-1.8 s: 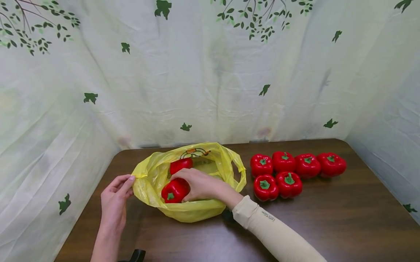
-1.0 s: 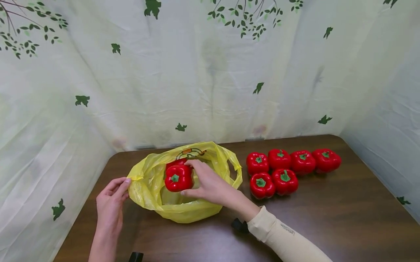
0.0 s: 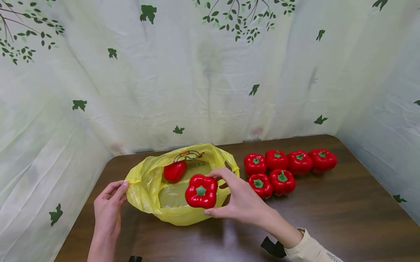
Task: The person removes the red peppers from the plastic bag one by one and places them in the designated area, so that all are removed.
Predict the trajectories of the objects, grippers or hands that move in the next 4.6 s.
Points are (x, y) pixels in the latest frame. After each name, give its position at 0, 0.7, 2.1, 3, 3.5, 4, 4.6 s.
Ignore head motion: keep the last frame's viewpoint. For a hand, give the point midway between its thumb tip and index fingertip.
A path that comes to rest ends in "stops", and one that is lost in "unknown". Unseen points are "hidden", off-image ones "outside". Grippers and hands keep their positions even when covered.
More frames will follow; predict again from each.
red bell pepper: (201, 191) (232, 197) (304, 188) (314, 185) (312, 185) (310, 183) (309, 182)
right hand: (200, 193) (230, 198) (305, 190) (315, 185) (312, 183) (309, 181) (306, 182)

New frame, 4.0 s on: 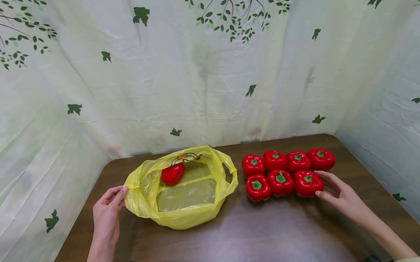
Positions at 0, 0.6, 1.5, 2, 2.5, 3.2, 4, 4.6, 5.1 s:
right hand: (308, 182) (305, 183) (296, 176) (267, 175) (238, 178) (203, 178) (170, 174) (162, 172) (162, 176)

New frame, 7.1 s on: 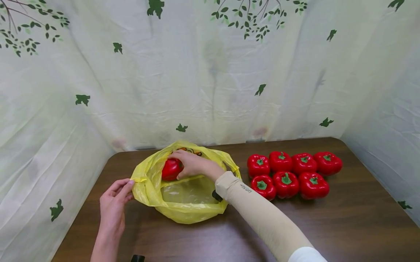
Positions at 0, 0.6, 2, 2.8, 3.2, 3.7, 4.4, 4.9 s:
red bell pepper: (172, 170) (173, 172) (179, 165) (196, 170) (202, 173) (217, 180) (245, 179) (268, 178)
right hand: (166, 168) (167, 171) (173, 165) (186, 168) (195, 172) (209, 178) (239, 178) (263, 178)

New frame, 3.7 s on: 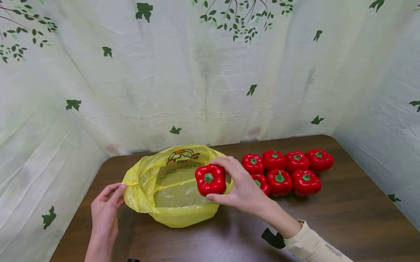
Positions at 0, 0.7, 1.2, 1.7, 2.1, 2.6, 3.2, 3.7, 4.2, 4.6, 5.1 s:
red bell pepper: (211, 180) (237, 178) (261, 177) (286, 175) (308, 171) (330, 169) (339, 174) (335, 180) (330, 179) stops
right hand: (202, 179) (232, 178) (256, 176) (282, 175) (304, 172) (325, 169) (334, 171) (331, 176) stops

